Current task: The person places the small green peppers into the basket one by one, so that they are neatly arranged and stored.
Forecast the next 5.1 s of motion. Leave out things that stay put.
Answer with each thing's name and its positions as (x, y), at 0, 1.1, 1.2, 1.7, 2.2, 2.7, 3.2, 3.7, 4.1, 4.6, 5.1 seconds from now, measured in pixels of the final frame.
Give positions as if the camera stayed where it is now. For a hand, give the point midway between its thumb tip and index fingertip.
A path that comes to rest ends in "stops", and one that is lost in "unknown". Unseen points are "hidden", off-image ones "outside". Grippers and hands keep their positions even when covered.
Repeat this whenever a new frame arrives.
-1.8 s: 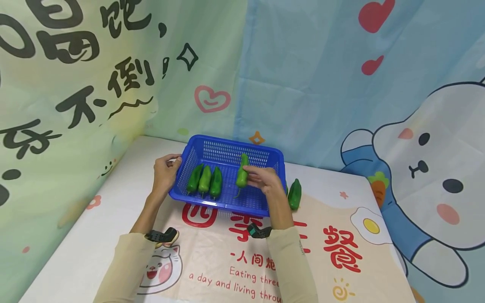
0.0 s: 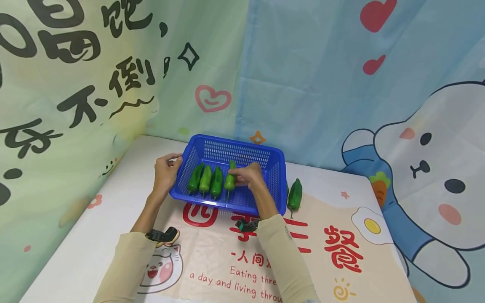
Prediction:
right hand: (241, 170) (239, 176) (239, 176) (239, 175) (240, 175) (242, 174) (247, 171) (252, 169) (255, 168) (267, 166) (286, 165)

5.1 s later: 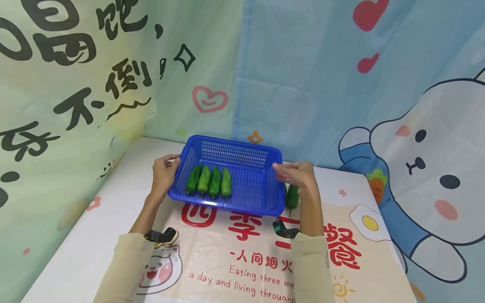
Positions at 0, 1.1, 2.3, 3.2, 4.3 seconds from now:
right hand: (283, 164) (305, 180) (306, 193) stops

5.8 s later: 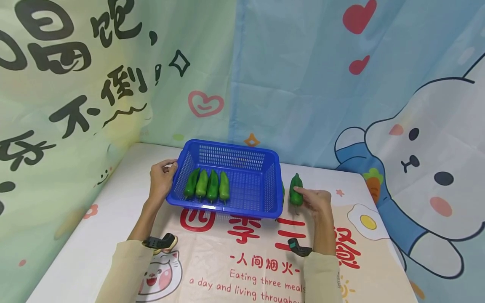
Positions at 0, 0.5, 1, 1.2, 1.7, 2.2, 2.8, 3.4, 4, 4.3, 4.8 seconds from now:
plump dark green pepper: (296, 190) (295, 184) (290, 183) (289, 183) (282, 180) (273, 177) (261, 175) (250, 176) (242, 178) (241, 180) (238, 183)
right hand: (304, 189) (303, 183) (298, 181) (296, 181) (289, 178) (279, 175) (269, 174) (258, 175) (250, 178) (249, 179) (245, 182)

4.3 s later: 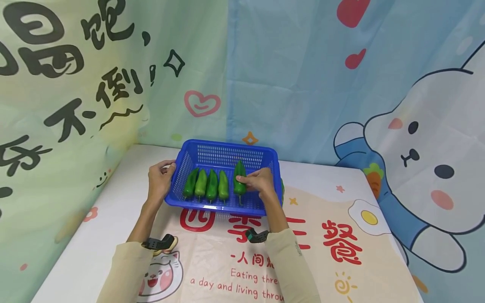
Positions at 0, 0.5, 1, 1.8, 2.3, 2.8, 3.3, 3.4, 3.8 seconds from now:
plump dark green pepper: (239, 178) (237, 182) (234, 186) stops
right hand: (247, 177) (244, 181) (241, 181) (244, 180) (247, 176) (256, 174) (276, 168) (279, 168) (291, 170)

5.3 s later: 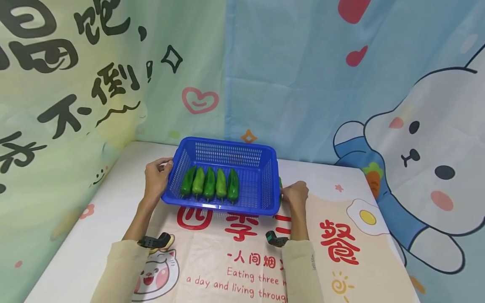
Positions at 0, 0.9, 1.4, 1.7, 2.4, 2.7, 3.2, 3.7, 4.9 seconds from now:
slender green pepper: (280, 188) (281, 190) (282, 189) (284, 189) (290, 180) (290, 175) (282, 170) (269, 169) (248, 174)
right hand: (289, 189) (289, 188) (289, 187) (292, 184) (299, 176) (299, 171) (291, 167) (277, 165) (257, 170)

